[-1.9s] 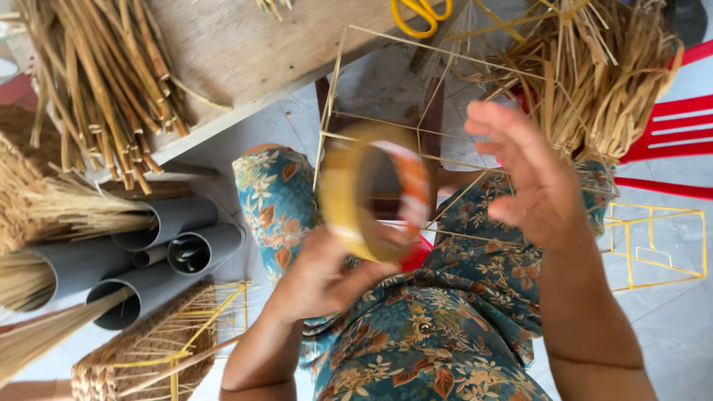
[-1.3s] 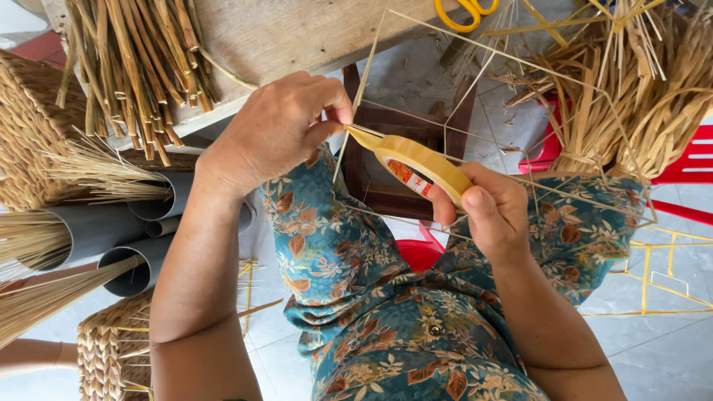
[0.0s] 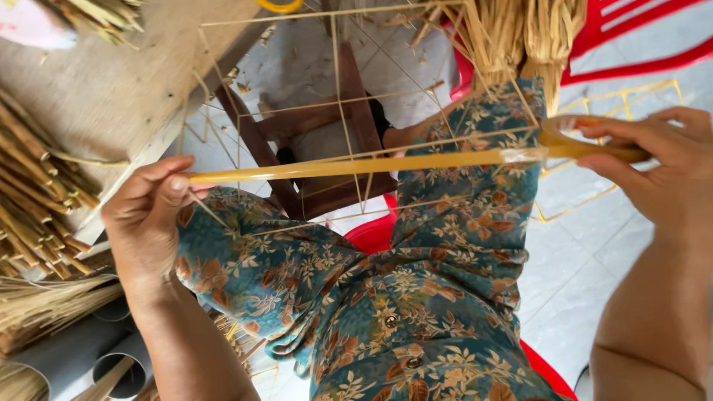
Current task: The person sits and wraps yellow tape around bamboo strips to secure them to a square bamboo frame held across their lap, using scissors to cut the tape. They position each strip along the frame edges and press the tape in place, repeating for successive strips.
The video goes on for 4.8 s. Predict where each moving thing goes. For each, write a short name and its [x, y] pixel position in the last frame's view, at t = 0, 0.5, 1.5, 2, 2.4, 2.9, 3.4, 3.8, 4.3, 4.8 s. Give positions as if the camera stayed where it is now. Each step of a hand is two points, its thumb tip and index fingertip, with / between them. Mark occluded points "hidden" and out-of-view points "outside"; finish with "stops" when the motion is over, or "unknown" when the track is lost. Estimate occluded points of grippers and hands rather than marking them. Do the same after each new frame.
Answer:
roll of yellow tape: [596, 138] [563, 125] [533, 113] [526, 100] [527, 99] [536, 103] [534, 115] [536, 112] [532, 110] [646, 212]
house-shaped thin stick frame: [362, 123] [373, 129] [357, 126] [349, 120] [347, 125] [358, 114] [353, 118] [357, 114] [353, 123] [391, 167]
left hand: [181, 175]/[185, 163] [172, 181]/[157, 182] [290, 166]/[293, 151] [335, 154]/[322, 143] [287, 175]/[288, 144] [387, 156]/[406, 124] [498, 135]/[499, 123] [426, 150]/[416, 142] [499, 147]/[504, 132] [539, 246]/[547, 223]
right hand: [590, 164]/[602, 141] [542, 137]/[561, 126] [516, 129]/[513, 116] [522, 124]/[517, 114] [523, 122]/[517, 113] [513, 121]/[510, 115] [519, 134]/[542, 106] [521, 135]/[534, 126] [520, 136]/[528, 128] [618, 235]/[643, 201]

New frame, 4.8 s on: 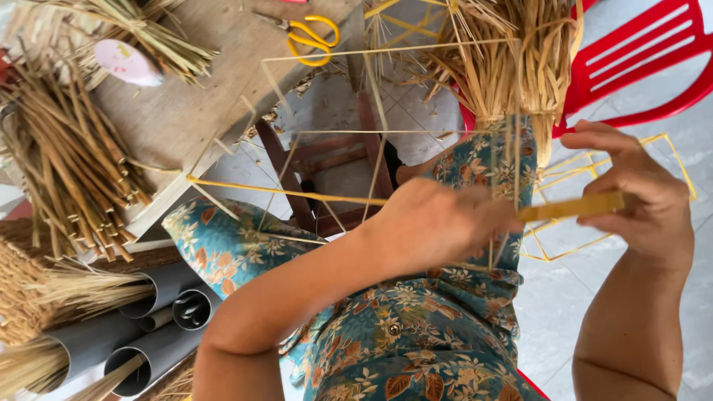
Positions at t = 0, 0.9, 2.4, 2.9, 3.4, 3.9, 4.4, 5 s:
roll of yellow tape: [585, 205] [355, 285] [511, 180] [505, 178] [492, 180] stops
house-shaped thin stick frame: [373, 156] [338, 202] [353, 190] [353, 187] stops
left hand: [496, 231]/[501, 211] [290, 284]/[295, 275] [275, 268]/[267, 269] [303, 261]/[301, 243] [328, 245]/[318, 232] [362, 235]/[370, 212] [335, 241]/[320, 233] [332, 235]/[317, 229]
right hand: [565, 226]/[582, 196] [357, 307]/[375, 282] [529, 210]/[509, 187] [530, 201]/[508, 183] [522, 195]/[506, 179] stops

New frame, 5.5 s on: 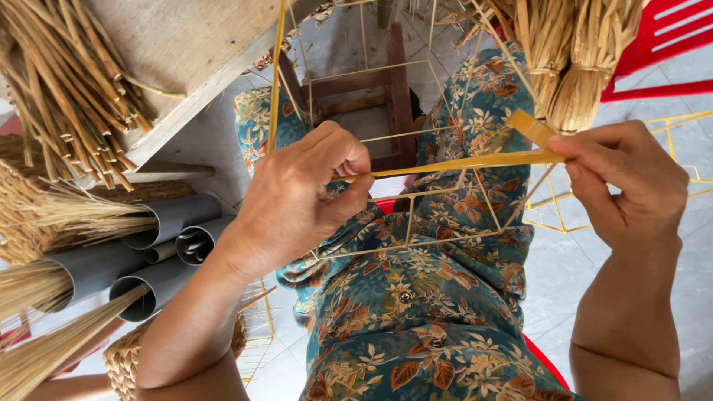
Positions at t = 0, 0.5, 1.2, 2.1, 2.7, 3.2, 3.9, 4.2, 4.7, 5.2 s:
roll of yellow tape: [540, 134] [571, 135] [551, 117] [525, 113] [516, 204] [377, 166] [505, 202] outside outside outside
house-shaped thin stick frame: [399, 117] [413, 117] [420, 112] [400, 119] [393, 142] [440, 104] [393, 97] [417, 105] [409, 115] [427, 116]
left hand: [368, 177]/[354, 171] [437, 184]/[448, 132] [510, 162]/[545, 114] [471, 173]/[481, 133] [497, 281]/[444, 264] [278, 155]/[288, 136] [259, 183]/[257, 167] [237, 182]/[235, 176] stops
right hand: [573, 156]/[565, 136] [588, 160]/[592, 128] [560, 134]/[563, 105] [544, 132]/[551, 123] [534, 197]/[560, 179] [394, 182]/[422, 164] [565, 331]/[529, 226] [690, 236]/outside [693, 172]/outside [701, 150]/[706, 139]

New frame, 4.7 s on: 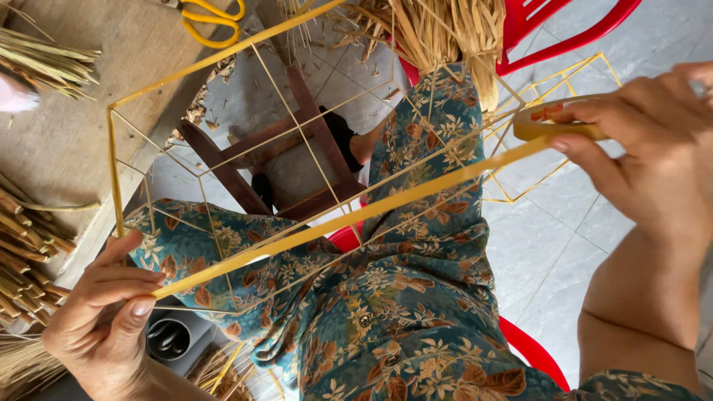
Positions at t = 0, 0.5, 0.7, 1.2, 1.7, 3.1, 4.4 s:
roll of yellow tape: [570, 120] [573, 97] [567, 98] [548, 102] [479, 122] [542, 113] [470, 116]
house-shaped thin stick frame: [306, 162] [312, 167] [312, 164] [296, 164] [283, 166] [318, 170] [301, 148]
left hand: [151, 294]/[150, 286] [146, 291]/[148, 283] [147, 289]/[149, 283] [149, 284]/[152, 287] [152, 279]/[156, 284] [261, 252]/[270, 222] [298, 217]/[282, 215]
right hand: [552, 137]/[574, 113] [551, 117]/[552, 106] [534, 112]/[536, 98] [499, 100]/[468, 96] [299, 229]/[278, 209] [435, 197]/[424, 138] [493, 122]/[493, 121]

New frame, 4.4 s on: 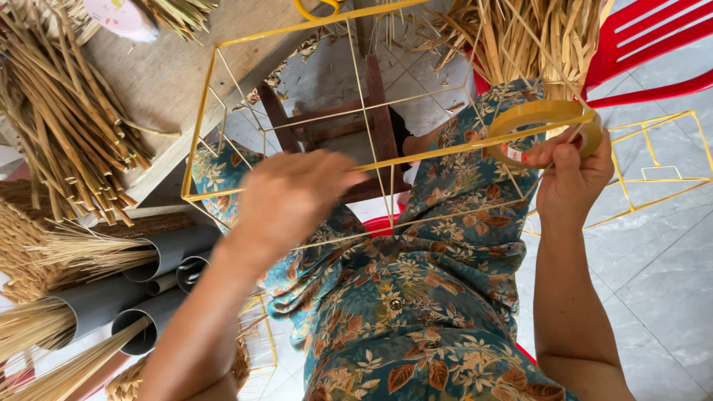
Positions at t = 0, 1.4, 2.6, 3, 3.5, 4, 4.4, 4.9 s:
roll of yellow tape: [543, 134] [631, 289] [607, 217] [585, 168] [534, 142] [476, 160] [470, 156] [465, 156]
house-shaped thin stick frame: [373, 123] [414, 241] [355, 167] [365, 160] [365, 160] [350, 155] stops
left hand: [357, 181]/[343, 175] [566, 357]/[533, 315] [276, 235]/[269, 222] [272, 233]/[267, 225] [257, 224]/[253, 198] [316, 215]/[308, 195] [325, 212]/[319, 190] [374, 204]/[367, 179]
right hand: [566, 144]/[565, 144] [611, 323]/[623, 272] [594, 263]/[586, 208] [559, 203]/[586, 171] [523, 168]/[531, 141] [469, 176]/[482, 158] [469, 166]/[482, 158] [469, 168]/[482, 155]

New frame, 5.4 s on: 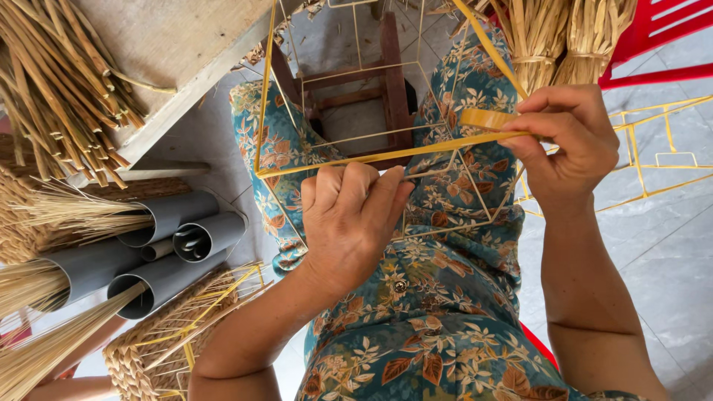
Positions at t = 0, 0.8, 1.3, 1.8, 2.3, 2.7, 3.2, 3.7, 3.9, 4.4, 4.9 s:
roll of yellow tape: [496, 120] [490, 127] [494, 121] [518, 142] [501, 152] [463, 79] [383, 129] [386, 129] [406, 149] [650, 85] [548, 90]
house-shaped thin stick frame: [379, 123] [383, 123] [386, 116] [394, 116] [374, 117] [413, 88] [377, 117] [363, 109] [375, 107] [385, 110] [391, 104]
left hand: [407, 186]/[399, 166] [408, 189]/[413, 165] [424, 148]/[423, 148] [451, 155]/[455, 147] [507, 138]/[506, 132] [360, 105]/[368, 131] [299, 152]/[300, 159] [330, 161]/[305, 152] [324, 169]/[318, 159] [306, 175]/[308, 171] [309, 185]/[311, 176]
right hand: [499, 127]/[515, 119] [494, 135]/[509, 127] [501, 127]/[514, 117] [527, 168]/[555, 110] [480, 162]/[494, 137] [470, 113]/[468, 56] [384, 157]/[387, 112] [375, 162]/[357, 101] [410, 177]/[391, 126] [639, 117]/[637, 79] [549, 113]/[530, 85]

